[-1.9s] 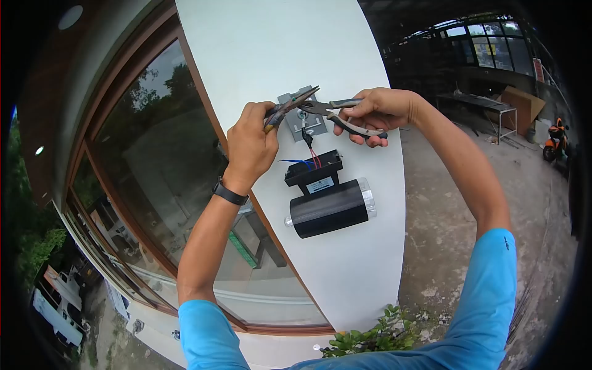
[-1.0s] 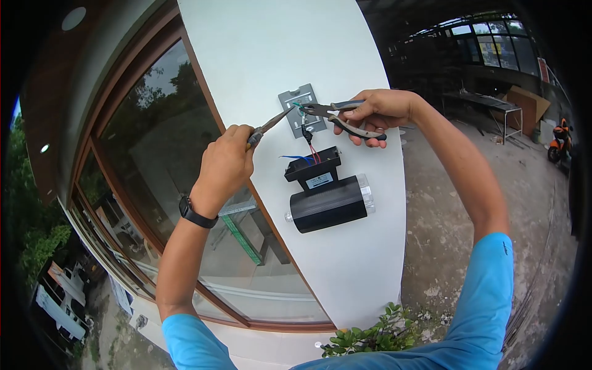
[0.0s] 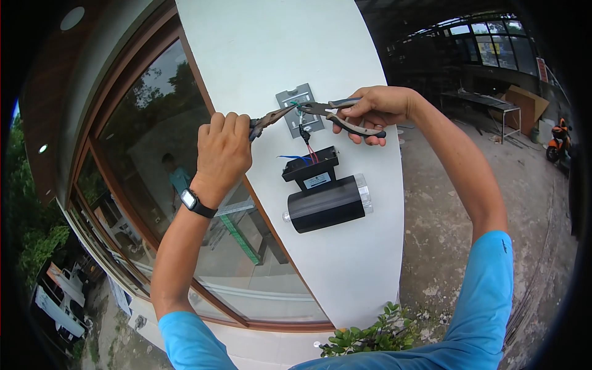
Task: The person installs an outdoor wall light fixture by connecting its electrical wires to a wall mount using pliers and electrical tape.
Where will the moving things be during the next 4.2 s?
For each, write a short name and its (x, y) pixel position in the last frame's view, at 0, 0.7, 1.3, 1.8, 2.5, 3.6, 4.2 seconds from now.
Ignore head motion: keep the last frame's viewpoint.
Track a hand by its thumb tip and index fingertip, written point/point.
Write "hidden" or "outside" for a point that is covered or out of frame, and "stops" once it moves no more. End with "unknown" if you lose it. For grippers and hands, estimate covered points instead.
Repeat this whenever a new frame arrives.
needle-nose pliers with yellow and blue handles: (261, 124) (264, 151) (250, 146) (259, 143) (259, 143) (272, 162) (200, 251)
combination pliers with gray and blue handles: (331, 111) (329, 118) (330, 122) stops
left hand: (239, 135)/(244, 121) (271, 160)/(267, 171) (248, 156)/(241, 159) (257, 154)/(251, 156) (258, 153)/(247, 155) (274, 172)/(272, 185) (196, 255)/(198, 249)
right hand: (343, 114)/(339, 131) (340, 125)/(343, 136) (339, 132)/(347, 138) (340, 131)/(347, 135) (340, 130)/(347, 135) (346, 131)/(350, 137) (343, 131)/(341, 135)

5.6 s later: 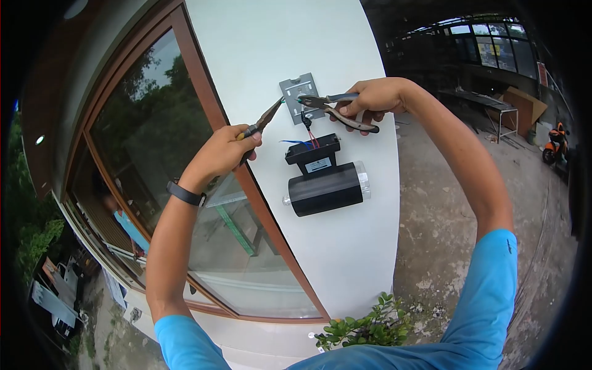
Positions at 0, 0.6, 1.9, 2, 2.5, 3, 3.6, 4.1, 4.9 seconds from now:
needle-nose pliers with yellow and blue handles: (255, 129) (281, 128) (257, 285) (272, 313) (286, 343) (253, 337) (248, 297) (299, 289) (233, 243)
combination pliers with gray and blue handles: (330, 105) (333, 107) (353, 95) (384, 101) (329, 331) (285, 335) (334, 284) (323, 291) (347, 112)
left hand: (257, 138)/(254, 148) (277, 128)/(281, 147) (260, 290)/(267, 291) (276, 316)/(280, 319) (287, 346)/(291, 350) (252, 339)/(261, 341) (242, 300)/(257, 299) (296, 297)/(302, 300) (243, 252)/(247, 251)
right hand: (343, 115)/(342, 121) (342, 118)/(341, 126) (363, 109)/(360, 107) (387, 115)/(382, 111) (328, 340)/(331, 339) (282, 339)/(285, 341) (319, 297)/(334, 283) (324, 298)/(324, 299) (351, 124)/(353, 125)

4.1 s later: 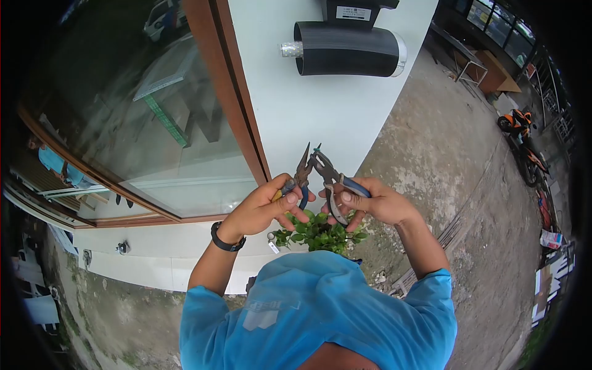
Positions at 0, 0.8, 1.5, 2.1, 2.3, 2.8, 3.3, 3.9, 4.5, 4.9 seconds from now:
needle-nose pliers with yellow and blue handles: (298, 180) (195, 117) outside outside outside outside outside outside outside hidden
combination pliers with gray and blue handles: (334, 181) outside outside outside stops
left hand: (298, 193)/(301, 196) (214, 129)/(217, 127) outside outside outside outside outside outside outside outside
right hand: (344, 193)/(330, 192) outside outside outside outside outside outside outside outside outside

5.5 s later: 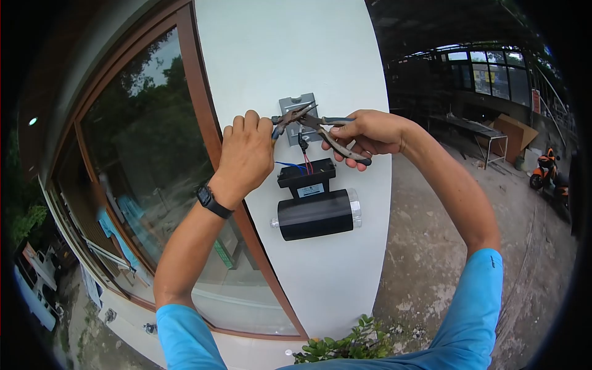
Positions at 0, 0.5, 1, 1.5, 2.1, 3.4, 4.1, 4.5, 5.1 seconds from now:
needle-nose pliers with yellow and blue handles: (282, 121) (286, 117) (277, 124) (278, 124) (276, 119) (276, 125) (266, 144) (273, 143) (239, 127)
left hand: (264, 145)/(263, 133) (269, 139)/(270, 126) (281, 130)/(277, 149) (283, 139)/(280, 150) (268, 137)/(268, 129) (285, 131)/(271, 142) (273, 154)/(259, 164) (268, 143)/(261, 169) (242, 142)/(230, 149)
right hand: (332, 131)/(329, 150) (334, 127)/(325, 145) (332, 131)/(323, 144) (332, 130)/(323, 145) (332, 130)/(323, 146) (335, 128)/(326, 143) (338, 127)/(326, 143) (336, 128)/(323, 143) (338, 143)/(339, 150)

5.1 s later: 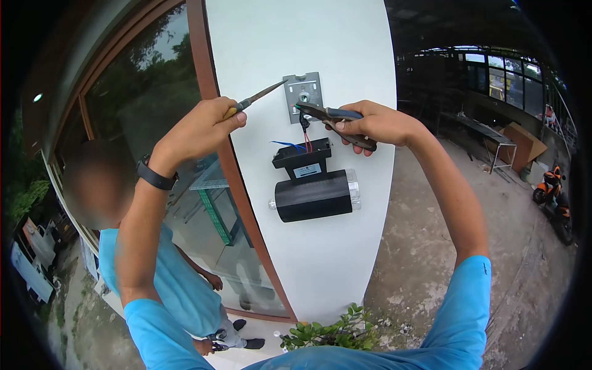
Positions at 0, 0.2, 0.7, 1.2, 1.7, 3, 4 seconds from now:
needle-nose pliers with yellow and blue handles: (242, 105) (241, 118) (249, 113) (250, 119) (256, 135) (248, 116) (248, 107)
left hand: (244, 118)/(232, 125) (236, 132)/(224, 132) (239, 125)/(230, 122) (240, 133)/(229, 133) (257, 142)/(245, 160) (241, 125)/(224, 130) (242, 113)/(225, 122)
right hand: (337, 126)/(338, 133) (336, 129)/(343, 135) (341, 130)/(340, 125) (342, 130)/(340, 124) (345, 130)/(342, 125) (351, 131)/(340, 123) (352, 131)/(340, 122)

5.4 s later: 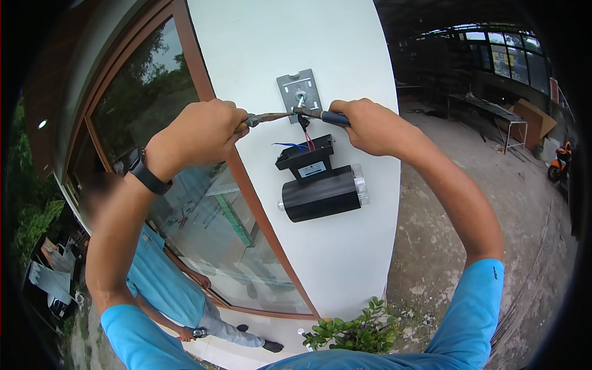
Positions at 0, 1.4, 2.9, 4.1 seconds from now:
needle-nose pliers with yellow and blue handles: (252, 119) (262, 130) (254, 120) (260, 115)
left hand: (237, 131)/(229, 132) (253, 134)/(258, 154) (247, 133)/(239, 132) (254, 128)/(249, 124)
right hand: (354, 125)/(340, 119) (330, 116)/(328, 118) (331, 117)/(327, 119) (330, 110)/(321, 121)

